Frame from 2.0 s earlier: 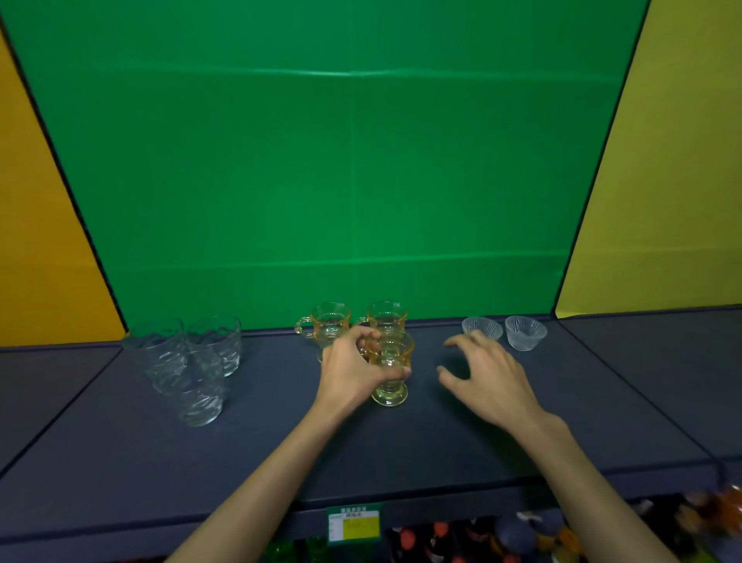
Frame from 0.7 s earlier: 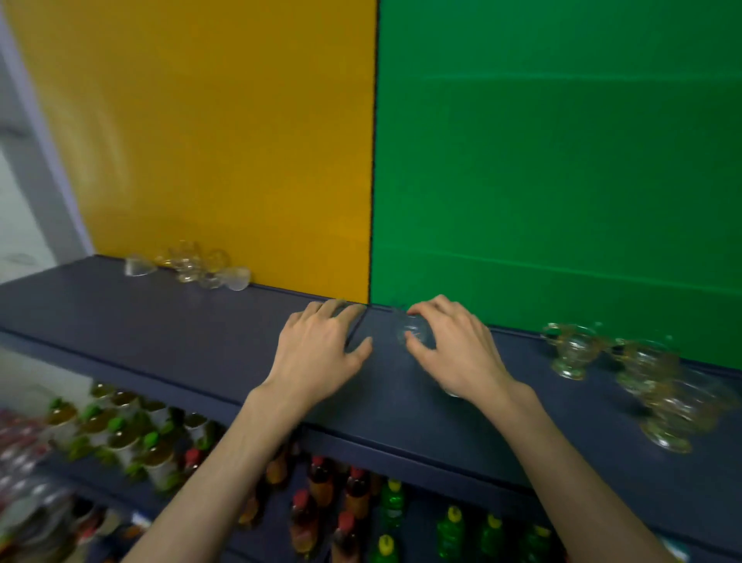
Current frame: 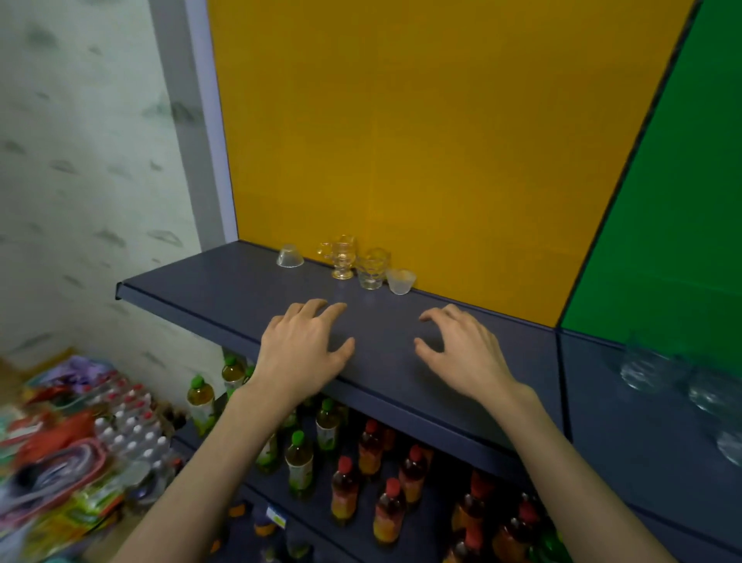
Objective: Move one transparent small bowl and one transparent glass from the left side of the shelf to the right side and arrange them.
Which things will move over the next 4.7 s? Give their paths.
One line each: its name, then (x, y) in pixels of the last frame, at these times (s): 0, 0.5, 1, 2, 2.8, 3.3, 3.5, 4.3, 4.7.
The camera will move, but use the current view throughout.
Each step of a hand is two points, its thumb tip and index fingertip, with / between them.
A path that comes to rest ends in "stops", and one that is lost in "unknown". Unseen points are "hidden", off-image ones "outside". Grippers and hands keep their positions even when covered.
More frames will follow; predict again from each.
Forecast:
small ribbed transparent bowl: (290, 257) (290, 257) (290, 257) (291, 247) (306, 240) (363, 267) (398, 294) (618, 446) (629, 400)
transparent glass tumbler: (372, 268) (372, 268) (372, 268) (371, 267) (354, 278) (410, 311) (452, 352) outside outside
left hand: (355, 334)/(343, 296) (283, 268)/(279, 244) (286, 262)/(285, 244) (297, 245)/(286, 236) (307, 253)/(309, 230) (361, 284)/(377, 256) (396, 318)/(412, 283) (637, 500)/(632, 425) (658, 438)/(634, 377)
right hand: (415, 336)/(422, 314) (365, 275)/(374, 262) (362, 268)/(379, 250) (352, 258)/(386, 247) (322, 272)/(368, 257) (378, 302)/(423, 283) (415, 337)/(473, 320) outside (739, 513)/outside

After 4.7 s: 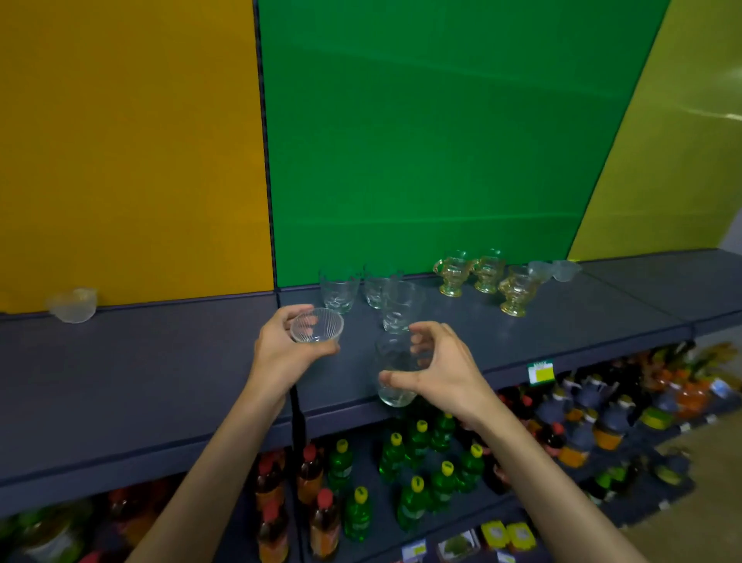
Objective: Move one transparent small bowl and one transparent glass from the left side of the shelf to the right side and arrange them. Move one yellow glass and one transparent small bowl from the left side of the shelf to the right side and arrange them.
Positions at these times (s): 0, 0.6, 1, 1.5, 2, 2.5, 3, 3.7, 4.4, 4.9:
small ribbed transparent bowl: (315, 329) (283, 306) (293, 301) (361, 270) (542, 263) (616, 278) (603, 284) hidden hidden hidden
transparent glass tumbler: (400, 368) (347, 310) (346, 312) stops
left hand: (338, 347)/(315, 309) (308, 321)/(277, 290) (317, 317)/(288, 284) (382, 291)/(356, 253) (563, 283)/(532, 253) (631, 292)/(604, 267) (622, 293)/(584, 277) (597, 269)/(577, 252) (461, 319)/(427, 291) (258, 421)/(206, 379)
right hand: (379, 373)/(408, 324) (335, 314)/(356, 275) (335, 316)/(354, 278) (409, 275)/(411, 259) (556, 274)/(551, 263) (640, 281)/(630, 271) (646, 280)/(635, 272) (604, 267)/(592, 256) (482, 294)/(462, 274) (314, 367)/(296, 339)

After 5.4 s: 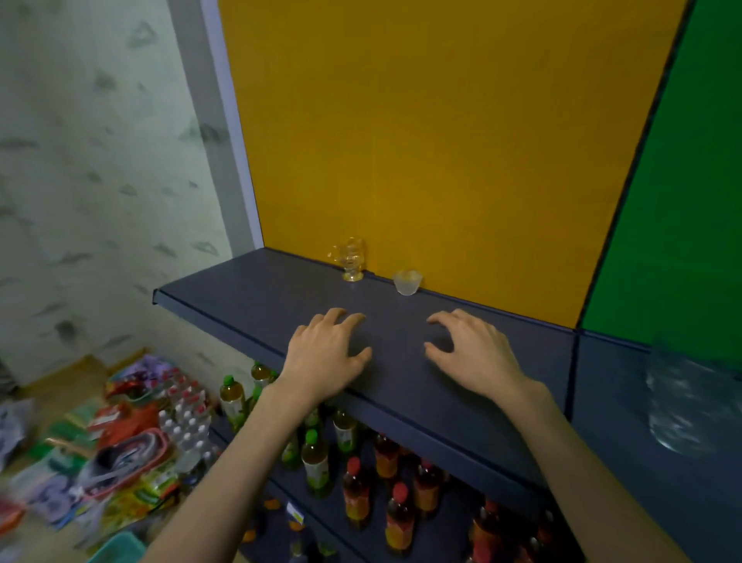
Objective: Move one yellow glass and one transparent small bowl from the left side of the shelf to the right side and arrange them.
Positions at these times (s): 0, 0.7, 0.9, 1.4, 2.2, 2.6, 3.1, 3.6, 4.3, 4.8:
yellow glass mug with handle: (351, 259) (351, 259) (351, 259) (351, 258) (359, 257) (435, 296) (713, 506) outside outside outside
small ribbed transparent bowl: (407, 282) (407, 282) (407, 282) (407, 280) (419, 283) (491, 325) outside hidden outside outside
left hand: (373, 343)/(365, 308) (343, 257)/(325, 236) (351, 257)/(335, 242) (357, 259)/(350, 247) (356, 250)/(360, 239) (430, 299)/(437, 272) outside/(719, 454) outside outside outside
right hand: (422, 340)/(428, 314) (405, 291)/(420, 279) (397, 286)/(420, 269) (385, 284)/(419, 278) (393, 284)/(426, 275) (448, 324)/(500, 312) outside unknown

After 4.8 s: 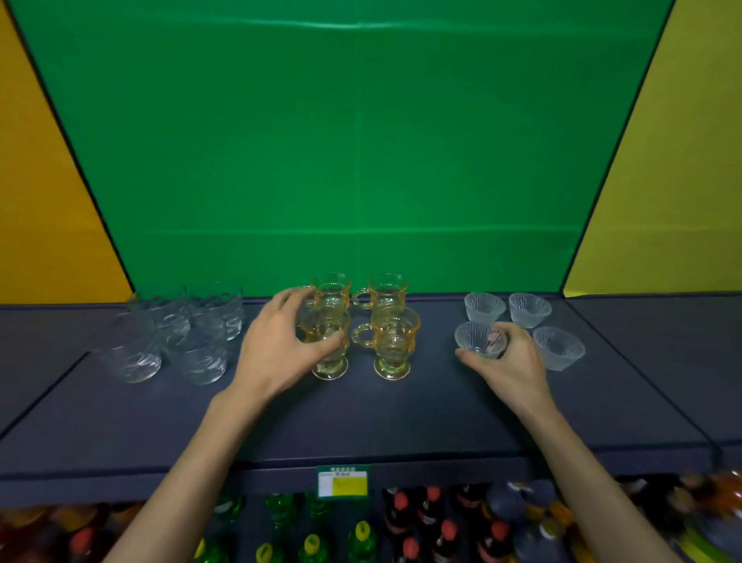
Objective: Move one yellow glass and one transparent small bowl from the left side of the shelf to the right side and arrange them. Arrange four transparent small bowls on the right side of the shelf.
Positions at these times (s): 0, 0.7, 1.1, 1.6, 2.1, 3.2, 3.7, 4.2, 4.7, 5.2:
small ribbed transparent bowl: (558, 347) (558, 347) (558, 347) (558, 347) (558, 347) (558, 347) (557, 348) (575, 372) (587, 381) (600, 383)
small ribbed transparent bowl: (480, 341) (486, 342) (487, 349) (487, 349) (487, 349) (487, 349) (490, 349) (504, 369) (514, 377) (514, 380)
small ribbed transparent bowl: (485, 308) (485, 308) (485, 308) (485, 308) (489, 303) (498, 325) (492, 338) (506, 357) (515, 365) (515, 367)
small ribbed transparent bowl: (529, 309) (529, 309) (529, 309) (529, 309) (529, 306) (560, 325) (559, 337) (577, 360) (588, 368) (601, 371)
left hand: (345, 335)/(316, 292) (468, 337)/(441, 300) (494, 306)/(465, 273) (515, 315)/(490, 286) (515, 307)/(483, 285) (530, 336)/(486, 305) (527, 361)/(484, 322) (542, 386)/(494, 352) (557, 395)/(505, 360) (561, 405)/(494, 356)
right hand: (458, 353)/(488, 328) (478, 360)/(494, 333) (480, 339)/(488, 310) (542, 318)/(540, 292) (526, 310)/(532, 286) (552, 336)/(550, 305) (544, 360)/(555, 321) (558, 389)/(568, 341) (568, 399)/(582, 361) (571, 396)/(584, 344)

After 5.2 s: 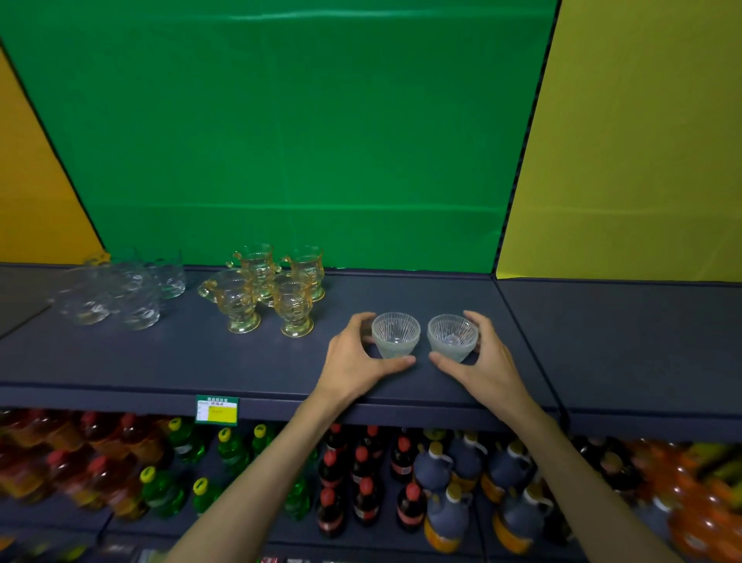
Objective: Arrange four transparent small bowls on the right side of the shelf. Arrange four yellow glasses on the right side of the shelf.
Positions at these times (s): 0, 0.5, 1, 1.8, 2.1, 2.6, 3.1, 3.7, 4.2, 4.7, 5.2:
yellow glass mug with handle: (293, 305) (293, 305) (293, 305) (293, 305) (286, 316) (287, 327) (290, 328) (277, 327) stops
yellow glass mug with handle: (236, 301) (236, 301) (236, 301) (239, 303) (231, 315) (233, 326) (234, 326) (222, 324) stops
small ribbed transparent bowl: (452, 345) (404, 336) stops
small ribbed transparent bowl: (452, 333) (404, 324) stops
left hand: (415, 362)/(377, 320) (336, 329)/(317, 292) (232, 306)/(216, 266) (243, 323)/(228, 290) (236, 336)/(216, 308) (229, 356)/(211, 318) (231, 358)/(209, 320) (215, 341)/(199, 294) (204, 266)/(211, 246) (251, 261)/(243, 234) (261, 271)/(253, 244)
right hand: (431, 356)/(461, 313) (388, 316)/(395, 275) (293, 307)/(316, 272) (271, 321)/(295, 299) (259, 333)/(288, 313) (263, 355)/(278, 331) (265, 355)/(282, 331) (243, 347)/(282, 311) (273, 270)/(294, 254) (296, 267)/(318, 233) (291, 269)/(319, 243)

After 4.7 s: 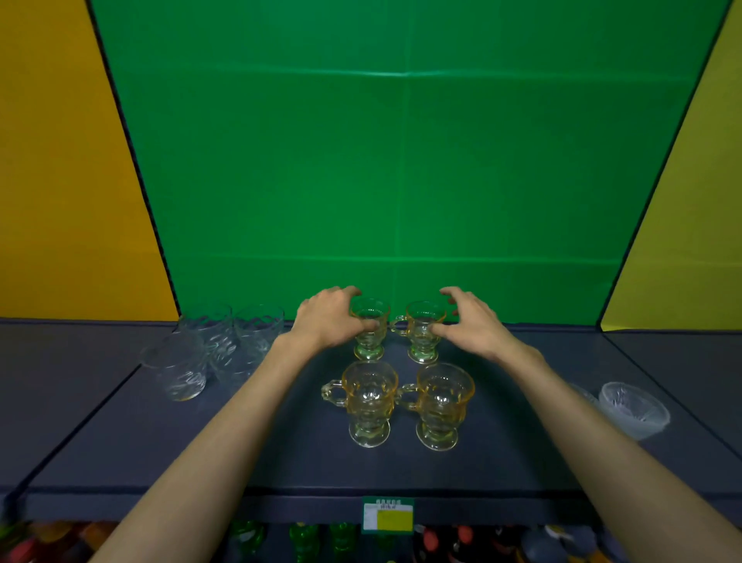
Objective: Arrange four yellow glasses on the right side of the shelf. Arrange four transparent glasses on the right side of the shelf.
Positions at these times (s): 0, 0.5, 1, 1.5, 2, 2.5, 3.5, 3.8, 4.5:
yellow glass mug with handle: (370, 331) (371, 329) (374, 341) (374, 348) (373, 350) stops
yellow glass mug with handle: (424, 332) (424, 330) (429, 342) (432, 349) (430, 351) stops
left hand: (379, 322)/(358, 290) (384, 332)/(359, 300) (381, 350)/(365, 309) (369, 365)/(367, 318) (366, 369)/(365, 322) (364, 372)/(364, 318) (287, 309)/(270, 282) (225, 307)/(216, 280) (223, 326)/(216, 297)
right hand: (428, 329)/(442, 289) (417, 329)/(434, 298) (424, 344)/(436, 311) (434, 361)/(437, 320) (438, 364)/(438, 323) (435, 361)/(438, 321) (346, 311)/(351, 285) (277, 309)/(292, 283) (223, 331)/(271, 306)

